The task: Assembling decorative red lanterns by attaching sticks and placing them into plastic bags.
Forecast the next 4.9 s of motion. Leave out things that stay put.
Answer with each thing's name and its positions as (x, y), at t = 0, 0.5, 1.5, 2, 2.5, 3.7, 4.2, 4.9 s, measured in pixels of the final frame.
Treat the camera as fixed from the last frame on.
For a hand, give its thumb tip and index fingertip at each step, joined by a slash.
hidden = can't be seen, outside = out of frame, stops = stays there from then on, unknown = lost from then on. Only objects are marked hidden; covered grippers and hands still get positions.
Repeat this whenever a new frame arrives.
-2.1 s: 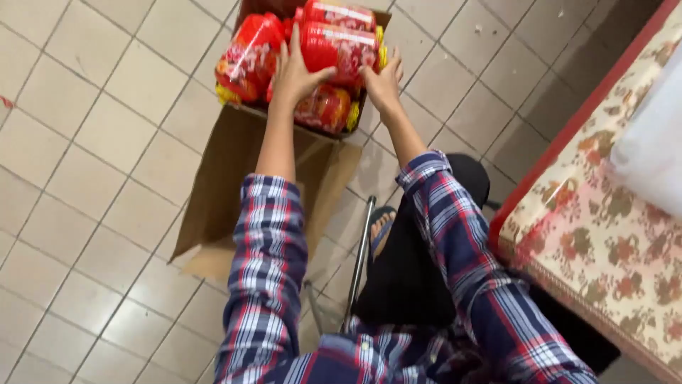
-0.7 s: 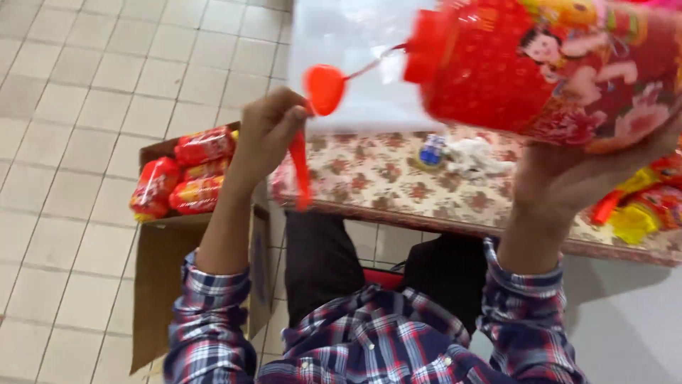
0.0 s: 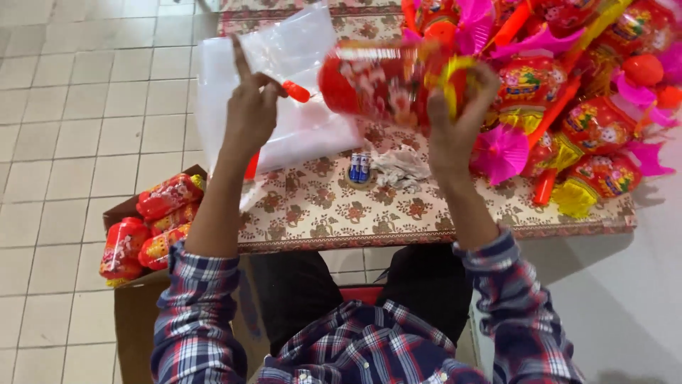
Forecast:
red cylindrical lantern with yellow tassel: (389, 83) (336, 66) (360, 81) stops
orange tube handle stick: (252, 165) (248, 230) (367, 198) (383, 197) (372, 192) (372, 192) (370, 193) (377, 192)
orange oval handle head with cap: (296, 92) (305, 162) (333, 170) (324, 170) (326, 175) (321, 178) (322, 176) (314, 174)
left hand: (270, 88)/(271, 59) (300, 174)/(306, 153) (328, 194)/(319, 176) (373, 208)/(371, 181) (365, 200)/(358, 183) (364, 203)/(358, 185) (359, 198)/(356, 182) (362, 200)/(349, 183)
right hand: (435, 88)/(470, 63) outside (368, 203)/(362, 190) (375, 201)/(376, 189) (367, 210)/(373, 184) (369, 202)/(372, 177) (369, 198)/(371, 182) (373, 195)/(372, 184)

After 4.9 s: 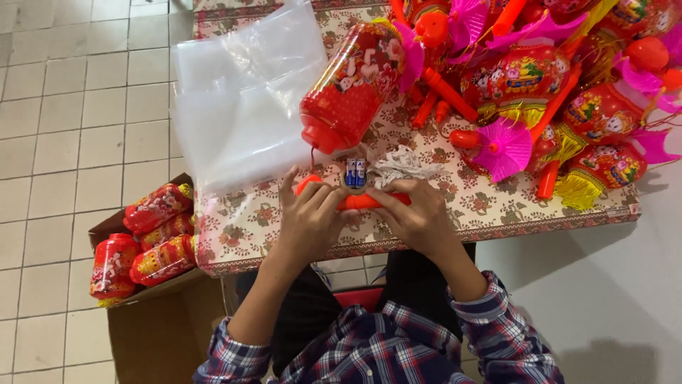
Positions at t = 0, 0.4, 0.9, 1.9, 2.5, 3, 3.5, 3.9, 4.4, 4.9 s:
orange tube handle stick: (377, 201) (368, 204) (365, 191) (353, 171) (340, 167) (354, 170) (359, 175) (348, 174) (346, 168) (353, 175)
orange oval handle head with cap: (309, 186) (315, 180) (315, 173) hidden hidden (311, 163) (308, 163) hidden hidden hidden
blue and white AA battery: (361, 173) (361, 173) (361, 173) (361, 173) (376, 168) (391, 164) (374, 181) hidden hidden hidden
blue and white AA battery: (351, 173) (351, 173) (351, 173) (351, 173) (351, 173) (351, 173) (351, 173) (358, 173) (370, 172) (383, 172)
left hand: (362, 211)/(347, 192) (357, 213)/(351, 195) (357, 197)/(352, 188) (362, 188)/(354, 165) (349, 174)/(348, 159) (356, 180)/(359, 161) (359, 182)/(363, 161) (346, 176)/(353, 162) (342, 171)/(354, 150) (357, 187)/(357, 163)
right hand: (372, 204)/(371, 193) (373, 201)/(366, 198) (363, 199)/(362, 184) (355, 181)/(357, 159) (347, 162)/(365, 153) (391, 156)/(404, 146) (365, 168)/(368, 163) (395, 156)/(384, 168) (349, 167)/(358, 153) (384, 175)/(396, 156)

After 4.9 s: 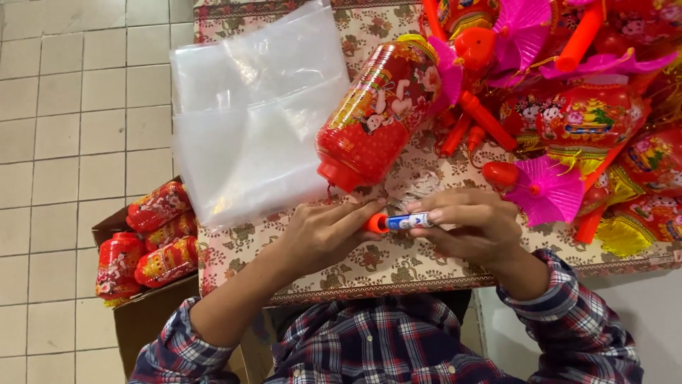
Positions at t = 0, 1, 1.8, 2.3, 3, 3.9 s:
orange tube handle stick: (374, 224) (371, 216) (395, 200) (394, 207) (405, 204) (397, 210)
blue and white AA battery: (408, 221) (375, 211) (370, 206) hidden hidden hidden
left hand: (378, 237)/(380, 211) (380, 251)/(372, 202) (370, 219)/(366, 191) (377, 216)/(373, 197) (372, 211)/(374, 196) (369, 216)/(373, 205)
right hand: (412, 234)/(430, 221) (371, 236)/(369, 191) (405, 206)/(398, 191) (408, 209)/(388, 187) (392, 223)/(394, 189) (401, 198)/(393, 198)

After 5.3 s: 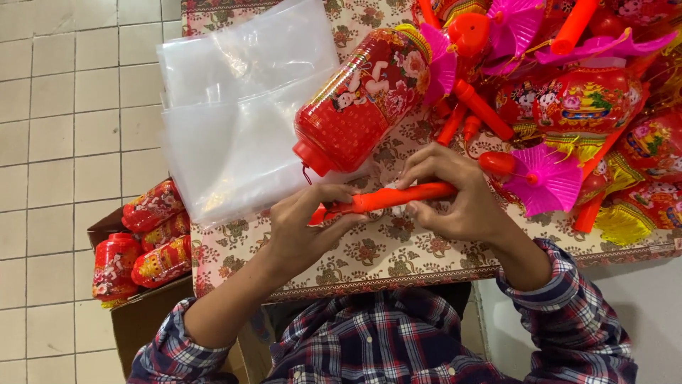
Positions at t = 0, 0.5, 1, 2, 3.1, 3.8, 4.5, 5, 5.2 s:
orange tube handle stick: (407, 195) (413, 186) (411, 192) (410, 184) (404, 181) (400, 181) (397, 183) stops
orange oval handle head with cap: (319, 215) (317, 214) (320, 217) (313, 215) (310, 215) (305, 212) (306, 213) (316, 216) (312, 215)
left hand: (362, 212)/(353, 196) (357, 201)/(359, 187) (358, 204)/(362, 192) (352, 201)/(354, 186) (347, 201)/(346, 183) (339, 192)/(339, 175) (346, 191)/(343, 177) (352, 196)/(357, 186) (351, 195)/(352, 184)
right hand: (405, 202)/(402, 185) (414, 190)/(410, 176) (419, 180)/(407, 166) (416, 186)/(420, 169) (421, 179)/(416, 166) (411, 190)/(406, 169) (396, 192)/(403, 168) (414, 181)/(414, 194) (390, 197)/(396, 179)

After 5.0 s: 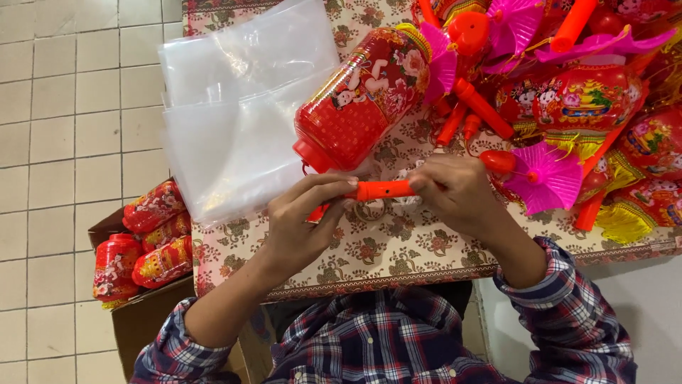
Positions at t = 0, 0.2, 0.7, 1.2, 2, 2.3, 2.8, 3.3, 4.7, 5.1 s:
orange tube handle stick: (396, 189) (397, 184) (396, 190) (392, 196) (399, 199) (397, 198) (398, 201) (400, 203) (379, 218) (389, 210)
left hand: (353, 194)/(358, 183) (351, 192)/(352, 181) (356, 194)/(359, 184) (360, 201)/(370, 195) (380, 216)/(379, 198) (370, 210)/(362, 184) (372, 210)/(364, 194) (381, 219)/(376, 196) (359, 204)/(348, 207) (380, 225)/(363, 201)
right hand: (414, 179)/(414, 191) (391, 195)/(396, 177) (391, 206)/(394, 184) (402, 185)/(397, 197) (398, 189)/(392, 213) (395, 195)/(384, 189) (387, 208)/(387, 195) (379, 218)/(398, 203) (380, 224)/(373, 207) (385, 218)/(383, 201)

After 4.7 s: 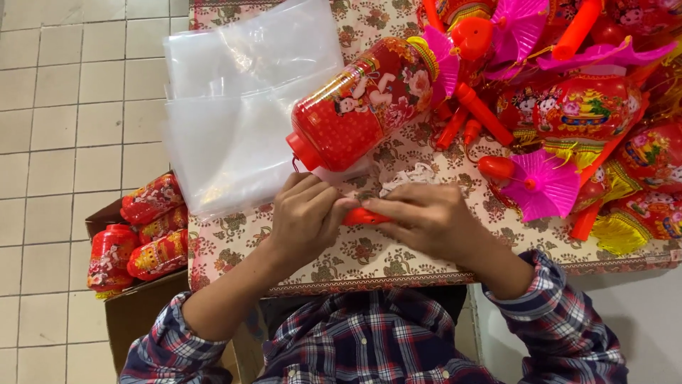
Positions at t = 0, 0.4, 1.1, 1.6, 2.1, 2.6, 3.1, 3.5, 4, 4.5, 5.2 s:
orange tube handle stick: (375, 217) (385, 209) (393, 202) (378, 202) (400, 191) (384, 212) (354, 175) (347, 181) (372, 199) (359, 193) (309, 154)
orange oval handle head with cap: hidden hidden hidden hidden (297, 184) (297, 179) (290, 175) (288, 181) (277, 179) (272, 179) (271, 176)
blue and white AA battery: hidden hidden hidden hidden hidden hidden hidden hidden hidden (399, 195) (368, 209)
blue and white AA battery: hidden hidden hidden hidden (399, 189) (415, 212) (445, 166) (359, 209) stops
left hand: (355, 202)/(345, 205) (375, 223)/(359, 199) (362, 207)/(352, 187) (362, 213)/(351, 191) (337, 204)/(349, 194) (374, 224)/(361, 204) (354, 203)/(341, 195) (346, 207)/(331, 201) (352, 199)/(352, 184) (339, 194)/(343, 180) (310, 190)/(307, 174)
right hand: (376, 223)/(369, 205) (380, 217)/(380, 200) (380, 208)/(380, 190) (378, 207)/(376, 192) (388, 199)/(392, 171) (412, 224)/(401, 199) (468, 161)/(462, 165) (364, 233)/(360, 225) (410, 189)/(384, 184) (409, 187)/(387, 184) (375, 222)/(370, 209)

